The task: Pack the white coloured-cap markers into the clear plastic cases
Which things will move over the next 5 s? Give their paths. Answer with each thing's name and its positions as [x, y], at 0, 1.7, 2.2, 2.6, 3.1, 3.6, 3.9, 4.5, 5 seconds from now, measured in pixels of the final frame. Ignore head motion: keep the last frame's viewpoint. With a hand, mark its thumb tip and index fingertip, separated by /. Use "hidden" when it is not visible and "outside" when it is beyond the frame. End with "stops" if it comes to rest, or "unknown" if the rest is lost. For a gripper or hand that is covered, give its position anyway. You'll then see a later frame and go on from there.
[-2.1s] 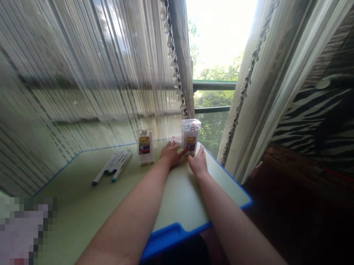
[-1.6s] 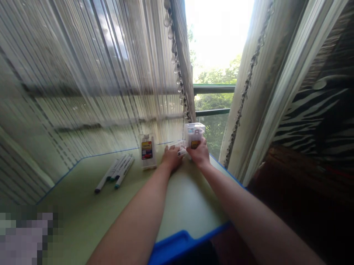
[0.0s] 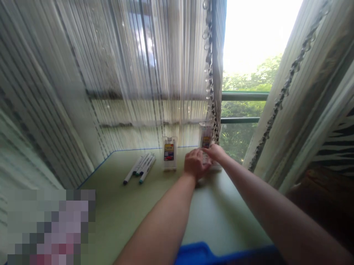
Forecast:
clear plastic marker case with open lid: [169, 154] [169, 154] [177, 160] [177, 163] [178, 165] [175, 167] [184, 161] stops
white marker with teal cap: [148, 169] [148, 169] [148, 169] [148, 169] [152, 165] [156, 168] [153, 144] [165, 164] [173, 166]
left hand: [209, 158]/[204, 152] [169, 169]/[161, 156] [167, 175]/[165, 168] [161, 173]/[166, 168] [156, 177]/[160, 174] [150, 175]/[151, 175] [148, 161]/[147, 157] [167, 166]/[169, 160] [168, 170]/[172, 162]
right hand: [203, 149]/[207, 149] [174, 173]/[181, 158] [170, 171]/[179, 157] unknown

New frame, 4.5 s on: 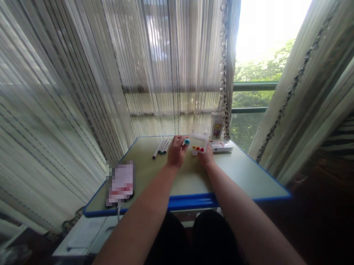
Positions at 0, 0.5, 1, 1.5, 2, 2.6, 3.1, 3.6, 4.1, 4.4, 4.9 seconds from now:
white marker with teal cap: [185, 144] [191, 145] [187, 150] [183, 144] [190, 148] stops
left hand: [188, 143]/[189, 139] [188, 146]/[191, 140] [193, 147]/[189, 148] [189, 145]/[189, 146] [194, 146]/[192, 148] [195, 148]/[191, 145] [191, 148]/[193, 144] [194, 152]/[195, 147] [193, 152]/[194, 147] [195, 151]/[194, 147] [176, 149]/[173, 144]

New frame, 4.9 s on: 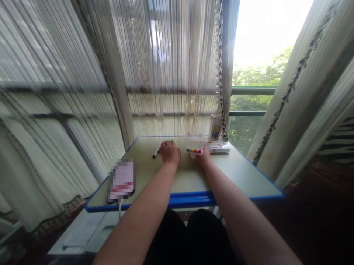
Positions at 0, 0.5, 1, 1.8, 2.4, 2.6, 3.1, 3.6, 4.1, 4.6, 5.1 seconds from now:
white marker with dark blue cap: [168, 146] [168, 145] [180, 150] [184, 151] [176, 139] [179, 140] [182, 143] [191, 145] [190, 147] stops
left hand: [175, 148]/[173, 144] [174, 154]/[173, 154] [173, 154]/[172, 154] [187, 158]/[184, 153] [175, 138]/[175, 132] [178, 141]/[178, 135] [178, 143]/[179, 139] [193, 148]/[192, 144] [191, 148]/[192, 145] [189, 151]/[194, 146] [181, 147]/[188, 143]

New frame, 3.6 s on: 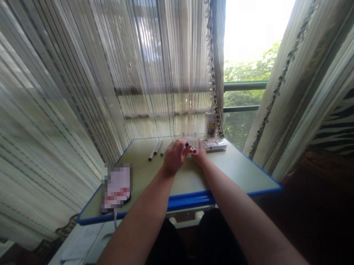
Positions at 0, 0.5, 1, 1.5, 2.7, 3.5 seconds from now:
left hand: [190, 147]/[188, 143] [187, 148]/[189, 145] [185, 151]/[191, 146] [178, 148]/[184, 143] [166, 142]/[169, 138] [161, 141]/[160, 139]

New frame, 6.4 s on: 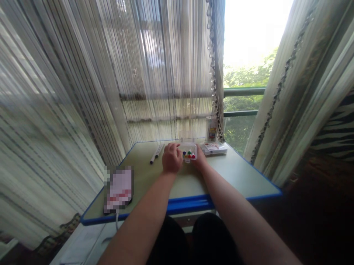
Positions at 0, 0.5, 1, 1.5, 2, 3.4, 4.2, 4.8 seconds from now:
white marker with black cap: [160, 150] [160, 150] [161, 152] [171, 154] [173, 138] [174, 148] [187, 154] [189, 153]
left hand: [177, 149]/[181, 146] [171, 156]/[173, 149] [172, 158]/[166, 154] [169, 158]/[170, 157] [166, 147]/[169, 147] [169, 141]/[164, 146] [194, 157]/[190, 155] [193, 156]/[190, 154]

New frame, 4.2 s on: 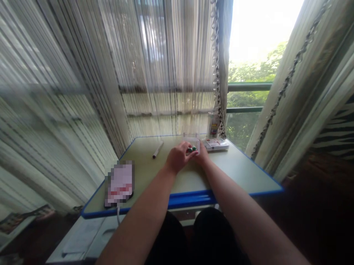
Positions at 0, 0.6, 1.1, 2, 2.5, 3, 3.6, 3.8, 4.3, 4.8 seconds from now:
white marker with purple cap: [158, 149] [158, 149] [158, 149] [158, 149] [169, 145] [172, 136] [178, 145] [178, 145] [180, 148] [179, 156]
left hand: [196, 152]/[191, 151] [195, 151]/[191, 149] [190, 151]/[191, 147] [164, 153]/[157, 148] [162, 148]/[163, 148] [173, 139]/[172, 138] [183, 142]/[181, 142] [184, 142]/[182, 142] [187, 145]/[185, 147] [187, 145]/[185, 144]

